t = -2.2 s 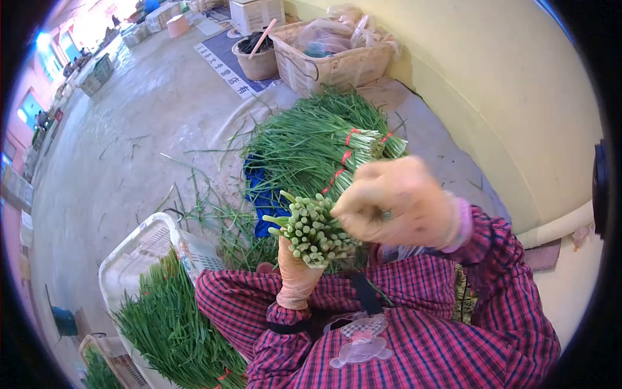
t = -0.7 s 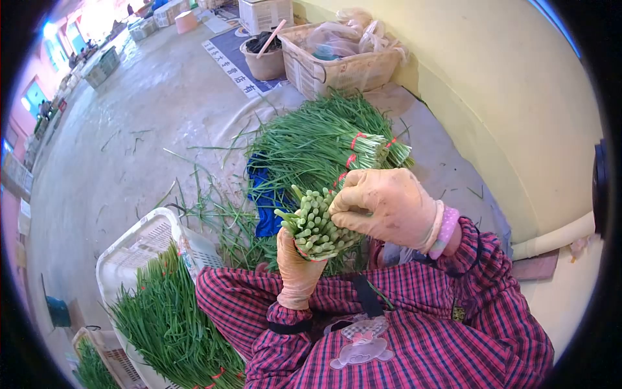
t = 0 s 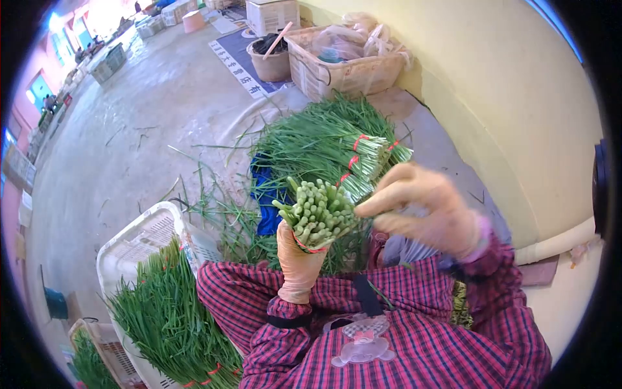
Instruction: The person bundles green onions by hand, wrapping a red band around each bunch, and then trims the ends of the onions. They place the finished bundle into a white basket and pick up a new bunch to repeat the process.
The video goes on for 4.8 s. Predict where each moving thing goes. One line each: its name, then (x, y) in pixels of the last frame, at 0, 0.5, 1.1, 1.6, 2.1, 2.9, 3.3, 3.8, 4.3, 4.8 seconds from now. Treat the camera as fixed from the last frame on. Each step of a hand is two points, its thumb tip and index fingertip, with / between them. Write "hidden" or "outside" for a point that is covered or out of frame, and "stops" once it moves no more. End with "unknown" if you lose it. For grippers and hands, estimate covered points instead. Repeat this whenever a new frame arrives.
red-banded bundle of green onions: (320, 218) (316, 218) (320, 220) (323, 220) (308, 211) (304, 215) (299, 213) (308, 213) (313, 212) (303, 212)
left hand: (327, 236)/(298, 211) (330, 236)/(297, 211) (332, 240)/(302, 211) (332, 238)/(302, 210) (318, 236)/(290, 214) (341, 247)/(307, 217) (338, 246)/(300, 212) (343, 245)/(310, 215) (342, 241)/(312, 215) (330, 238)/(294, 208)
right hand: (378, 225)/(369, 210) (328, 229)/(323, 216) (335, 235)/(330, 224) (343, 222)/(338, 221) (558, 99)/(545, 89) (326, 253)/(317, 210) (321, 233)/(318, 203) (333, 231)/(335, 214) (343, 222)/(347, 214) (367, 207)/(361, 192)

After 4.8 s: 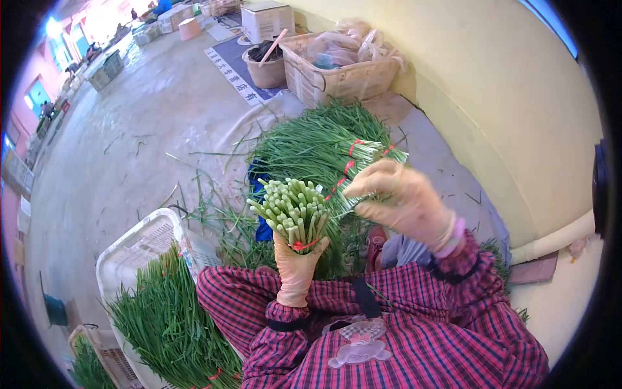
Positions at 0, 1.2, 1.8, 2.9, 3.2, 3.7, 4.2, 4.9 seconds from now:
red-banded bundle of green onions: (299, 216) (304, 216) (308, 227) (316, 229) (316, 224) (300, 216) (303, 228) (301, 225)
green onion stalk with several leaves: hidden hidden hidden (345, 188) (348, 173) (439, 57) hidden hidden
left hand: (326, 241)/(291, 212) (330, 240)/(299, 218) (339, 248)/(310, 219) (322, 235)/(313, 209) (336, 241)/(312, 210) (321, 240)/(293, 215) (324, 246)/(296, 218) (321, 243)/(302, 220)
right hand: (360, 208)/(354, 194) (366, 200)/(376, 186) (357, 198)/(353, 177) (361, 163)/(362, 161) (368, 128)/(368, 130) unknown

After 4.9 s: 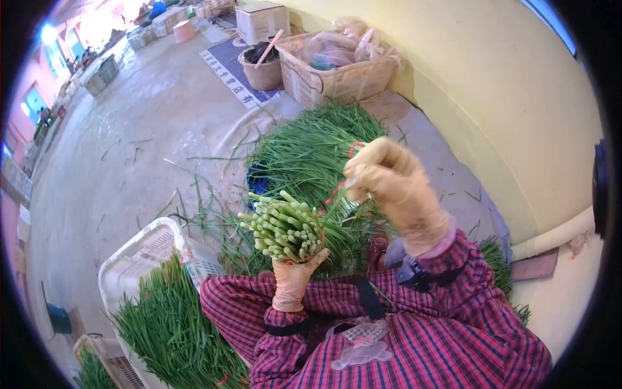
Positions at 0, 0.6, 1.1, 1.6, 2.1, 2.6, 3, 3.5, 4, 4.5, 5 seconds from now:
red-banded bundle of green onions: (303, 233) (298, 233) (301, 236) (314, 231) (322, 237) (332, 241) (336, 236) (333, 232) (336, 235) (340, 246) (342, 250)
long green onion leaf: hidden hidden hidden hidden hidden hidden (390, 180) (447, 135) (481, 104) (365, 210) (368, 215)
left hand: (324, 251)/(304, 228) (321, 252)/(292, 228) (333, 263)/(314, 238) (335, 260)/(314, 232) (342, 263)/(323, 232) (348, 269)/(328, 232) (344, 269)/(327, 236) (344, 265)/(323, 233) (340, 265)/(322, 231) (345, 266)/(330, 232) (347, 265)/(333, 237)
right hand: (357, 172)/(355, 171) (552, 109)/(546, 101) (326, 228)/(323, 217) (568, 127)/(564, 120) (334, 217)/(332, 204) (352, 227)/(355, 220) (436, 138)/(435, 127) (396, 184)/(380, 158) (540, 97)/(529, 73) (343, 223)/(337, 214) (351, 232)/(346, 224)

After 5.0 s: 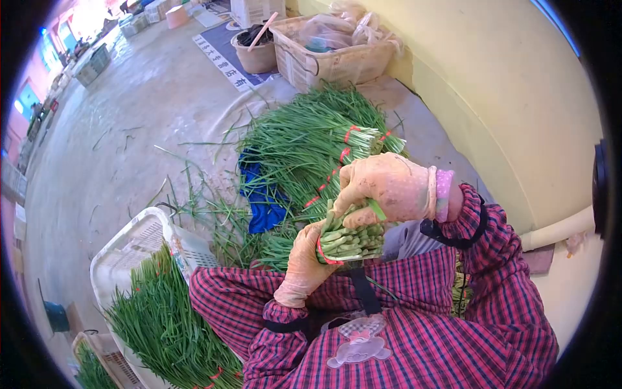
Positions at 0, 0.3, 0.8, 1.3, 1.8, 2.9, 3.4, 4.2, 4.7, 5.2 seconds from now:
red-banded bundle of green onions: (340, 240) (342, 243) (332, 225) (292, 229) (224, 257) (179, 298) (172, 303) (163, 306) stops
red-banded bundle of green onions: (320, 128) (320, 128) (320, 128) (320, 128) (320, 128) (320, 128) (320, 128) (323, 126) (326, 117) (304, 197)
long green onion leaf: (371, 204) (372, 212) (469, 138) hidden hidden hidden hidden hidden hidden hidden
left hand: (345, 256)/(331, 226) (345, 257)/(331, 217) (340, 255)/(319, 220) (311, 243)/(283, 216) (115, 237)/(141, 197) (167, 263)/(146, 264) (172, 266)/(156, 262) (178, 312)/(161, 308) (270, 242)/(267, 226) (317, 234)/(304, 219)
right hand: (352, 223)/(346, 214) (350, 221)/(350, 215) (436, 141)/(434, 139) (420, 194)/(414, 159) (330, 297)/(300, 248) (317, 242)/(310, 237) (306, 212)/(304, 206) (352, 142)/(363, 131) (380, 150)/(351, 164) (333, 240)/(329, 202)

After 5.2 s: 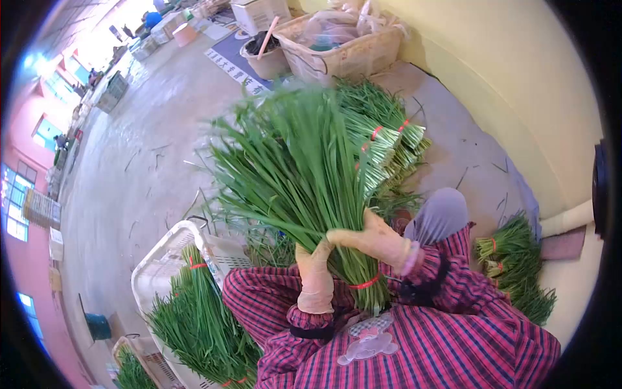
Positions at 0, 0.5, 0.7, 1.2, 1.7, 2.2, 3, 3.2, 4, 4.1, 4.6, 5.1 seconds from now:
red-banded bundle of green onions: (316, 199) (332, 197) (327, 197) (309, 207) (339, 192) (323, 184) (332, 195) (331, 198) (320, 193) (316, 189) (286, 261) (295, 301)
left hand: (325, 234)/(314, 221) (313, 234)/(303, 219) (330, 237)/(319, 222) (304, 230)/(293, 217) (322, 253)/(319, 238) (331, 229)/(323, 217) (333, 228)/(320, 215) (327, 228)/(312, 215) (328, 226)/(316, 213) (326, 225)/(311, 210) (280, 308)/(272, 287) (292, 341)/(287, 328)
right hand: (334, 240)/(333, 204) (360, 208)/(356, 202) (347, 225)/(340, 211) (360, 211)/(360, 194) (364, 219)/(356, 199) (352, 226)/(354, 194) (359, 206)/(353, 193) (365, 199)/(355, 193) (344, 135)/(334, 113) (349, 124)/(346, 102) (363, 248)/(361, 224) (347, 259)/(343, 260)

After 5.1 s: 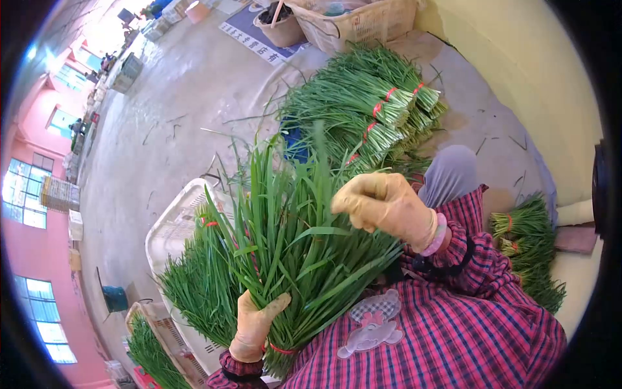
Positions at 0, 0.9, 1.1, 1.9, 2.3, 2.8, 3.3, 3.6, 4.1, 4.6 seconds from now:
right hand: (340, 203)/(337, 206) (298, 218)/(298, 203) (304, 217)/(303, 208) (314, 179)/(306, 172) (323, 234)/(312, 217) (316, 230)/(315, 222) (274, 227)/(266, 217) (273, 232)/(273, 227) (265, 202)/(257, 187) (267, 180)/(272, 179)

